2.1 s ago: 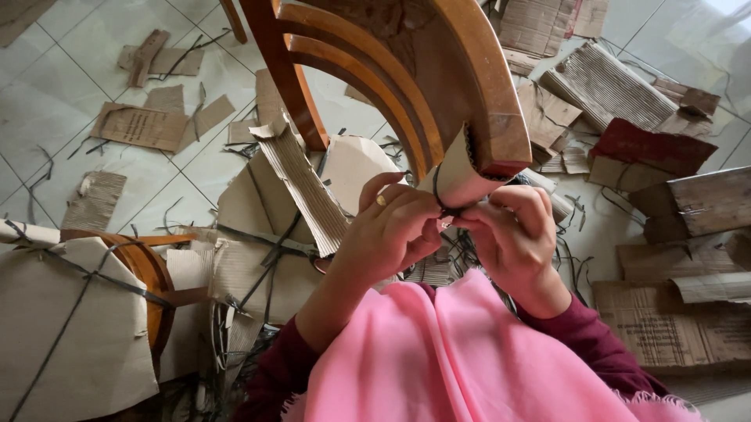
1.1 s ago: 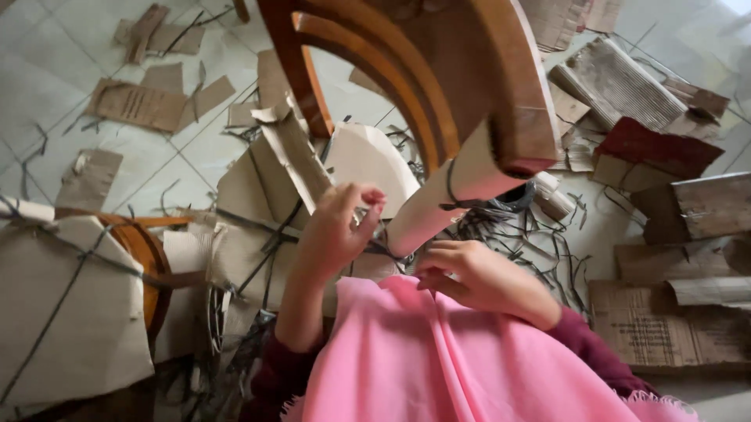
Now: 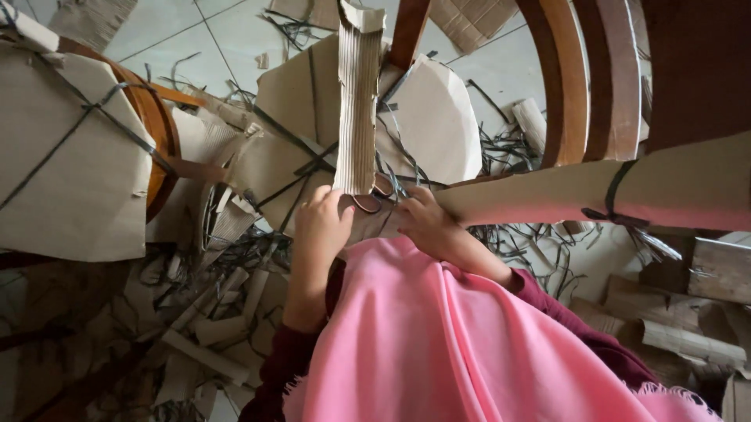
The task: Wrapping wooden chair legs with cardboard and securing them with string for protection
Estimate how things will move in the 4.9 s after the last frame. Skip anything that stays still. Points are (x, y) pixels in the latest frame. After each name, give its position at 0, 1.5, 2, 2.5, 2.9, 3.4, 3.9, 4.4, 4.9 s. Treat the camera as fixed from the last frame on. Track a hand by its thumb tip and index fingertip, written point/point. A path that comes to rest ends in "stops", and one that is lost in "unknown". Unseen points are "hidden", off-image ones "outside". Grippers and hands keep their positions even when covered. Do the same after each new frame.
black plastic string: (394, 182) (410, 186) (554, 212) (512, 216) (485, 129) (476, 159) (488, 186) (487, 188) (485, 204)
left hand: (353, 210)/(344, 192) (467, 216)/(464, 224) (513, 259)/(512, 255) (459, 221)/(468, 214) (471, 172)/(464, 138) (464, 142)/(480, 145) (485, 193)/(492, 200) (489, 205)/(493, 211) (485, 233)/(506, 236)
right hand: (398, 229)/(399, 205) (474, 259)/(471, 247) (536, 249)/(523, 245) (578, 246)/(572, 245) (561, 195)/(562, 204) (556, 204)/(550, 199) (517, 229)/(549, 229) (522, 210)/(521, 225) (520, 207)/(514, 211)

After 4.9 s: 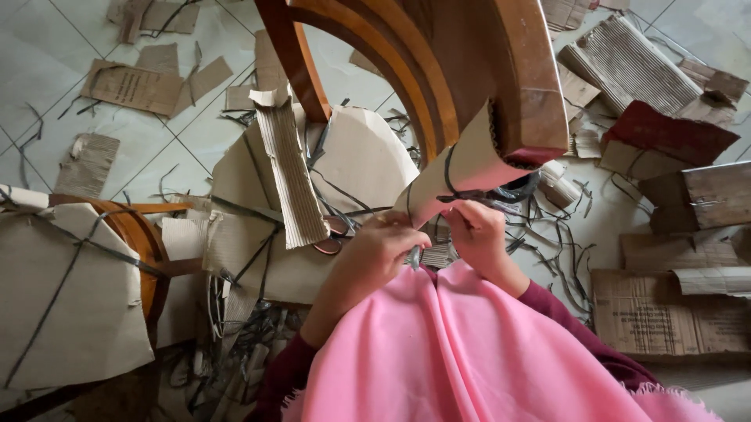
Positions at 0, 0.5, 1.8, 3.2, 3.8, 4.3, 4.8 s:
black plastic string: (411, 217) (417, 226) (433, 228) (422, 222) (420, 222) (422, 217) (411, 214)
left hand: (414, 243)/(430, 240) (435, 263)/(450, 265) (433, 233)/(436, 222) (410, 240)/(415, 240) (424, 258)/(422, 268) (396, 233)/(402, 246) (390, 223)/(387, 208)
right hand: (449, 208)/(445, 214) (430, 253)/(419, 234) (444, 243)/(441, 232) (449, 235)/(450, 237) (453, 250)/(449, 259) (467, 249)/(453, 241) (453, 212)/(448, 221)

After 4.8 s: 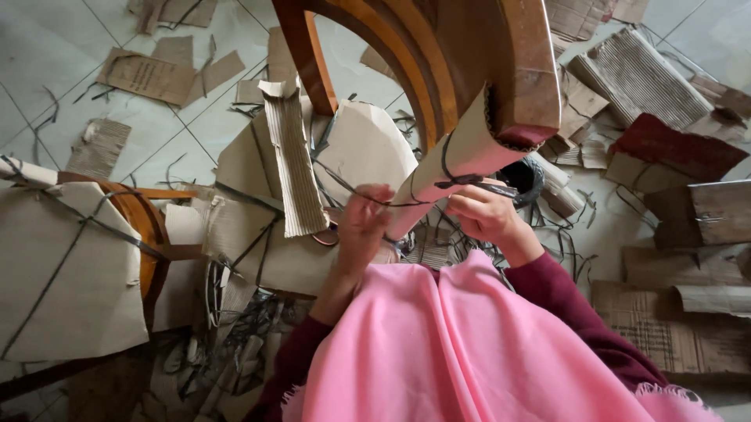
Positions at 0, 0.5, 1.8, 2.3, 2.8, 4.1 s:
black plastic string: (413, 203) (432, 203) (432, 206) (434, 209) (430, 203) hidden
long corrugated cardboard strip: (293, 159) (293, 159) (293, 159) (293, 159) (293, 159) (264, 148)
left hand: (391, 211)/(389, 196) (430, 211)/(428, 200) (426, 225)/(441, 205) (427, 221)/(411, 189) (408, 198)/(397, 204) (323, 243)/(307, 212)
right hand: (455, 204)/(450, 212) (462, 232)/(459, 237) (443, 214)/(437, 209) (433, 218)/(431, 215) (453, 207)/(447, 210) (339, 209)/(345, 199)

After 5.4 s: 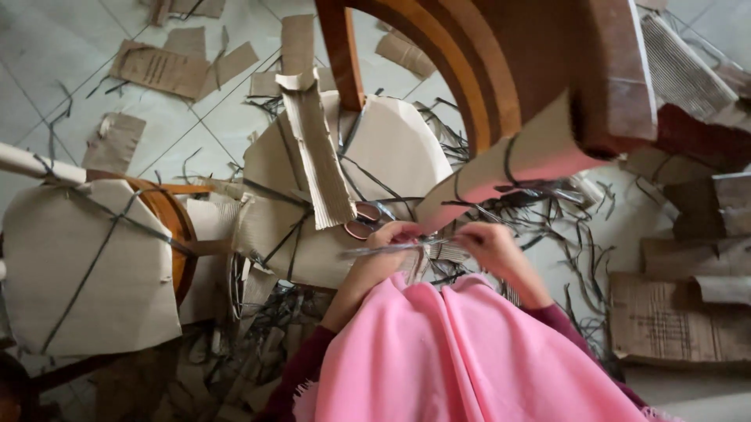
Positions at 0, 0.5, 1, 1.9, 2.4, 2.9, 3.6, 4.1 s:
black plastic string: (405, 246) (439, 196) (433, 198) (453, 232) (443, 229) (434, 226) (433, 233) (427, 221)
left hand: (415, 244)/(421, 231) (404, 209)/(407, 195) (413, 208)/(411, 193) (441, 230)/(456, 227) (441, 232)/(445, 230) (430, 217)/(428, 206) (413, 224)/(415, 221) (406, 201)/(403, 197)
right hand: (460, 237)/(459, 235) (506, 184)/(502, 186) (464, 186)/(467, 187) (457, 249)/(449, 243) (450, 238)/(447, 232) (447, 234)/(437, 231) (445, 237)/(441, 237) (445, 246)/(443, 251)

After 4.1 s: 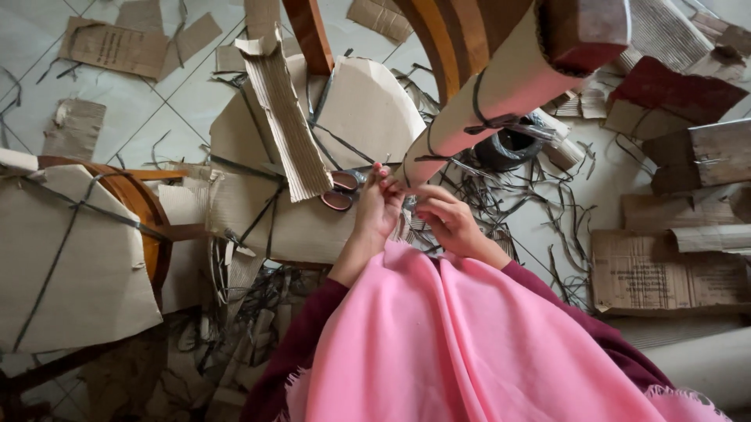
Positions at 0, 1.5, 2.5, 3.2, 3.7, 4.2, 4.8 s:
black plastic string: (404, 185) (421, 183) (431, 185) (420, 189) stops
left hand: (382, 167)/(378, 163) (415, 185)/(412, 183) (426, 187)/(429, 183) (414, 189)/(424, 184) (408, 193)/(421, 185) (407, 192)/(422, 191) (411, 190)/(426, 191)
right hand: (422, 209)/(420, 214) (441, 202)/(437, 207) (435, 216)/(427, 220) (418, 196)/(425, 186) (429, 192)/(431, 187) (421, 201)/(434, 182) (428, 198)/(427, 195)

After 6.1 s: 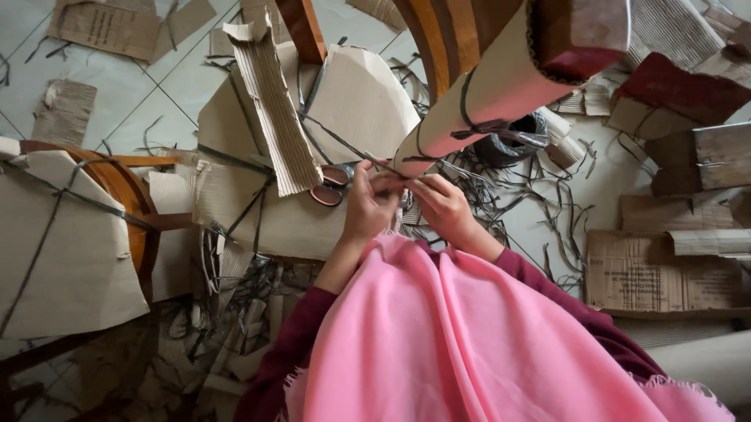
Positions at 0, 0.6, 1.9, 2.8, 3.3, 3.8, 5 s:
left hand: (403, 187)/(386, 162) (400, 191)/(384, 179) (385, 174)/(368, 181) (351, 203)/(341, 208) (269, 230)/(265, 237) (263, 199)/(262, 204) (230, 188)/(224, 206)
right hand: (416, 187)/(406, 184) (414, 190)/(406, 187) (421, 187)/(412, 190) (374, 223)/(370, 221) (299, 207)/(291, 178) (309, 210)/(303, 189) (288, 232)/(289, 189)

